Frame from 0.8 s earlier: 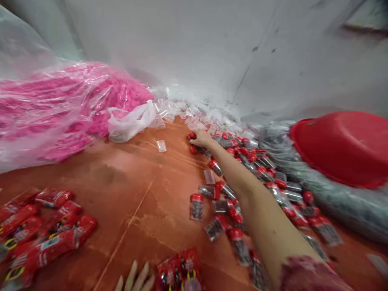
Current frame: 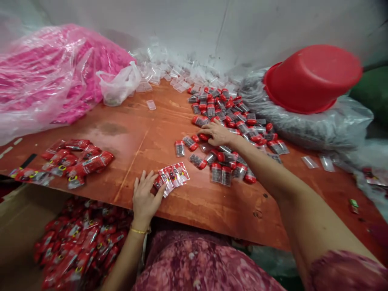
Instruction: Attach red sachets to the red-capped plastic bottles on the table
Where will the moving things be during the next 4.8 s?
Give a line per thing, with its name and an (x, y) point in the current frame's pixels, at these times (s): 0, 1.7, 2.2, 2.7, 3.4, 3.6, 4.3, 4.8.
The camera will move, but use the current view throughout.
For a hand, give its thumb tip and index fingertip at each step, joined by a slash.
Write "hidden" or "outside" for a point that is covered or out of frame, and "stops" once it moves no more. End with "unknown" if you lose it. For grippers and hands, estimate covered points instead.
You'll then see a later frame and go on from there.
left hand: (163, 185)/(159, 175) (184, 166)/(182, 164) unknown
right hand: (206, 139)/(197, 132) (338, 207)/(343, 205) (345, 212)/(336, 206) (361, 207)/(365, 213) (335, 179)/(324, 195) (297, 168)/(284, 175) (209, 170)/(206, 180) (208, 176)/(206, 188)

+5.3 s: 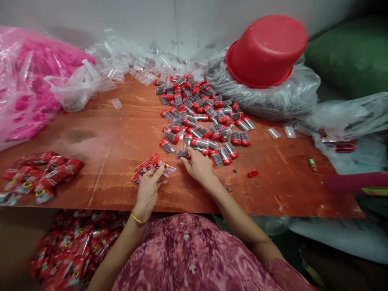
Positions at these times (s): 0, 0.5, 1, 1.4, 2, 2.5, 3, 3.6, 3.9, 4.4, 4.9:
red-capped clear plastic bottle: (184, 154) (184, 174) (184, 173) (186, 170) (177, 184) (176, 184) (172, 175) (165, 175) (134, 180) hidden hidden
red-capped clear plastic bottle: (197, 161) (197, 161) (197, 161) (197, 161) (197, 161) (197, 161) (197, 161) (197, 161) (197, 161) (183, 161) (183, 162)
red printed sachet: (164, 168) (154, 166) (155, 167) (156, 167) (163, 174) (162, 171) (165, 168) (159, 168) (132, 179) hidden hidden
left hand: (166, 165)/(164, 169) (155, 165)/(154, 169) (154, 167)/(153, 171) (153, 168)/(153, 171) (163, 169)/(164, 175) (169, 173)/(167, 174) (170, 170)/(171, 172) (167, 172)/(166, 171) (138, 185)/(139, 185) (122, 187)/(120, 180) (159, 167)/(161, 165)
right hand: (183, 159)/(185, 152) (190, 179)/(191, 176) (180, 182)/(189, 170) (187, 176)/(189, 175) (186, 187)/(192, 195) (183, 184)/(189, 194) (180, 177)/(179, 185) (169, 183)/(171, 188) (170, 174)/(179, 177) (187, 169)/(192, 166) (186, 168)/(187, 162)

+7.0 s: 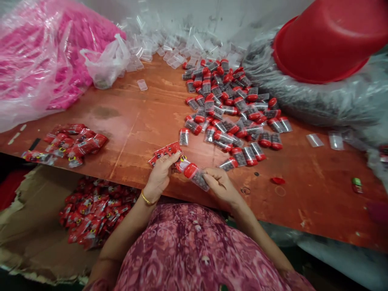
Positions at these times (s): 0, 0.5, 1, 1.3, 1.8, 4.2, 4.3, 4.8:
red-capped clear plastic bottle: (196, 176) (194, 181) (193, 181) (195, 174) (190, 161) hidden hidden hidden
red-capped clear plastic bottle: (229, 165) (229, 165) (229, 165) (229, 165) (229, 165) (213, 156) (211, 153) (212, 152)
left hand: (181, 153)/(180, 156) (180, 152)/(180, 157) (186, 152)/(184, 162) (190, 158)/(186, 162) (193, 158)/(188, 158) (116, 179)/(112, 168) (156, 161)/(154, 153) (174, 149)/(176, 146)
right hand: (202, 174)/(209, 186) (199, 176)/(208, 186) (198, 177)/(206, 188) (200, 173)/(206, 183) (200, 162)/(201, 173) (211, 158)/(218, 150) (209, 154)/(218, 144) (201, 161)/(200, 157)

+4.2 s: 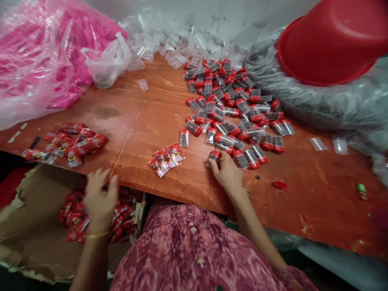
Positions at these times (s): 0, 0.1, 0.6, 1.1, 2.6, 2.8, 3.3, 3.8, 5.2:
red-capped clear plastic bottle: (213, 158) (212, 155) (212, 155) (213, 154) (200, 182) (199, 180) (196, 172) (191, 162) hidden
red-capped clear plastic bottle: hidden hidden hidden hidden (223, 148) (223, 148) (223, 148) (223, 148) (209, 154)
red printed sachet: hidden hidden hidden (190, 153) (188, 160) (188, 163) (187, 159) (186, 155) hidden
left hand: (115, 180)/(111, 169) (156, 162)/(154, 155) (174, 151)/(176, 147) (190, 158)/(189, 155) (191, 154)/(191, 161) (190, 157)/(190, 164) (196, 166)/(189, 157) (195, 159)/(193, 162) (137, 169)/(137, 163)
right hand: (211, 160)/(219, 152) (210, 156)/(219, 146) (201, 164)/(200, 159) (193, 156)/(192, 164) (206, 177)/(212, 192) (205, 176)/(212, 189) (203, 173)/(206, 184) (199, 164)/(197, 175) (217, 156)/(211, 146)

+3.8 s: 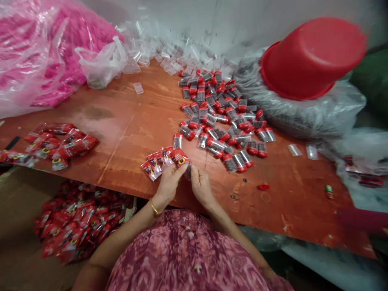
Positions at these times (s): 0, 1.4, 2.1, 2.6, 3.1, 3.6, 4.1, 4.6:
red-capped clear plastic bottle: (214, 151) (201, 158) (201, 162) (204, 161) (204, 161) (203, 162) (195, 181) (193, 182)
red printed sachet: hidden hidden hidden (173, 157) (180, 166) (176, 162) (179, 166) (179, 169)
left hand: (188, 163)/(186, 166) (130, 172)/(129, 166) (171, 157)/(172, 154) (174, 157)/(177, 150) (185, 165)/(183, 167) (177, 156)/(174, 161) (180, 158)/(179, 165) (181, 161)/(181, 169)
right hand: (192, 167)/(190, 178) (208, 160)/(203, 150) (206, 168)/(206, 158) (180, 162)/(177, 159) (185, 163)/(188, 173) (201, 166)/(206, 159) (198, 180)/(207, 192) (195, 182)/(203, 192)

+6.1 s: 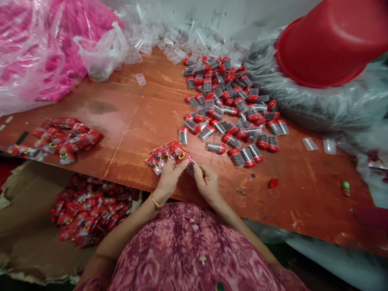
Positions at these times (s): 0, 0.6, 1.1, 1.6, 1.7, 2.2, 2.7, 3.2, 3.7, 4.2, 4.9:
red-capped clear plastic bottle: (189, 164) (184, 161) (183, 167) (149, 168) (106, 174) hidden hidden hidden hidden hidden hidden
red-capped clear plastic bottle: (216, 148) (216, 148) (216, 148) (216, 148) (216, 148) (200, 161) (199, 163) (200, 162) (201, 161) (205, 155) (205, 166)
red printed sachet: (181, 155) (179, 151) (177, 158) (148, 165) (105, 172) hidden hidden hidden hidden hidden hidden
red printed sachet: hidden hidden hidden hidden hidden hidden (175, 149) (186, 154) (174, 160) (173, 157) (181, 162)
left hand: (192, 159)/(189, 163) (188, 153)/(192, 154) (187, 153)/(189, 153) (158, 168)/(163, 169) (121, 174)/(125, 175) (159, 159)/(156, 149) (174, 149)/(176, 144) (182, 158)/(181, 157) (179, 157)/(175, 159) (174, 154)/(172, 157) (181, 151)/(181, 159)
right hand: (194, 166)/(196, 178) (191, 166)/(191, 176) (189, 172)/(185, 176) (178, 165)/(185, 165) (201, 147)/(206, 144) (197, 164)/(198, 157) (200, 161)/(197, 156) (193, 154)/(190, 162) (199, 164)/(199, 173) (203, 156)/(209, 154) (211, 171)/(208, 164)

